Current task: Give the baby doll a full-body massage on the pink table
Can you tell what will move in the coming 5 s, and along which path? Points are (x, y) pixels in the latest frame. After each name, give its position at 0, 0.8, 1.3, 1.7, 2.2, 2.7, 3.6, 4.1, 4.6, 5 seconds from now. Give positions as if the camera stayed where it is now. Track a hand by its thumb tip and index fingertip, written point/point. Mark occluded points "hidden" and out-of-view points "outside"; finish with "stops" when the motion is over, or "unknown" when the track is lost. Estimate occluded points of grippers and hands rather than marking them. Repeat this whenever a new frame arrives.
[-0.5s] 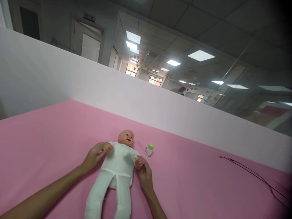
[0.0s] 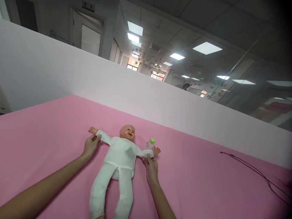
left hand: (103, 135)/(102, 137) (104, 135)/(102, 137) (112, 150)/(117, 150) (104, 135)/(103, 137) (111, 146)/(113, 140) (97, 136)/(90, 135) unknown
right hand: (147, 153)/(147, 153) (146, 153)/(146, 153) (136, 163)/(132, 156) (147, 153)/(148, 153) (138, 159)/(138, 153) (157, 156)/(157, 157) (150, 146)/(150, 138) (139, 142)/(140, 133) unknown

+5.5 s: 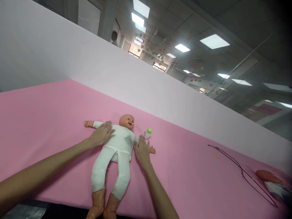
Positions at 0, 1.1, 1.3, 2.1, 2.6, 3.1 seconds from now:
left hand: (114, 131)/(113, 124) (104, 120)/(100, 118) unknown
right hand: (135, 140)/(138, 135) (147, 141)/(149, 141) (143, 139)/(147, 136) (137, 138)/(137, 134) (139, 135)/(138, 133) (138, 132)/(138, 131)

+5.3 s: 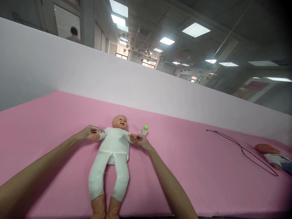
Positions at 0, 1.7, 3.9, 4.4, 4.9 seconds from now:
left hand: (101, 136)/(101, 135) (87, 129)/(82, 125) (128, 128)/(135, 122) (118, 151)/(119, 138) (121, 143)/(117, 133)
right hand: (132, 142)/(132, 138) (148, 139)/(149, 139) unknown

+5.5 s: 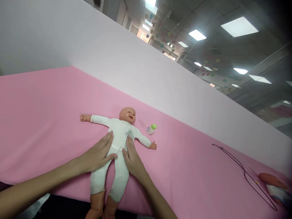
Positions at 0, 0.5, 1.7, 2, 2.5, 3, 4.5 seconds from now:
left hand: (114, 155)/(115, 135) (126, 130)/(121, 119) (120, 131)/(120, 123) (126, 139)/(130, 130) (121, 128)/(117, 119) (120, 152)/(118, 134) unknown
right hand: (123, 150)/(127, 138) (127, 129)/(131, 123) (128, 138)/(133, 131) (124, 138)/(125, 129) (131, 131)/(135, 126) (126, 148)/(129, 137) (161, 140)/(159, 143)

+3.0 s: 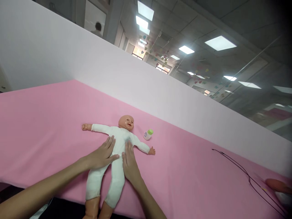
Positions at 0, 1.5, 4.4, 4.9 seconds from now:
right hand: (123, 151)/(127, 141) (156, 142)/(154, 146) (153, 138)/(151, 146) (141, 137)/(139, 143)

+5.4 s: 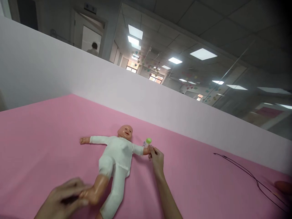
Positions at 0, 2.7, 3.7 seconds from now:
left hand: (95, 184)/(98, 178) (82, 215)/(87, 207) (101, 178)/(101, 172)
right hand: (148, 146)/(147, 153) (151, 145)/(151, 155) (140, 144)/(140, 151)

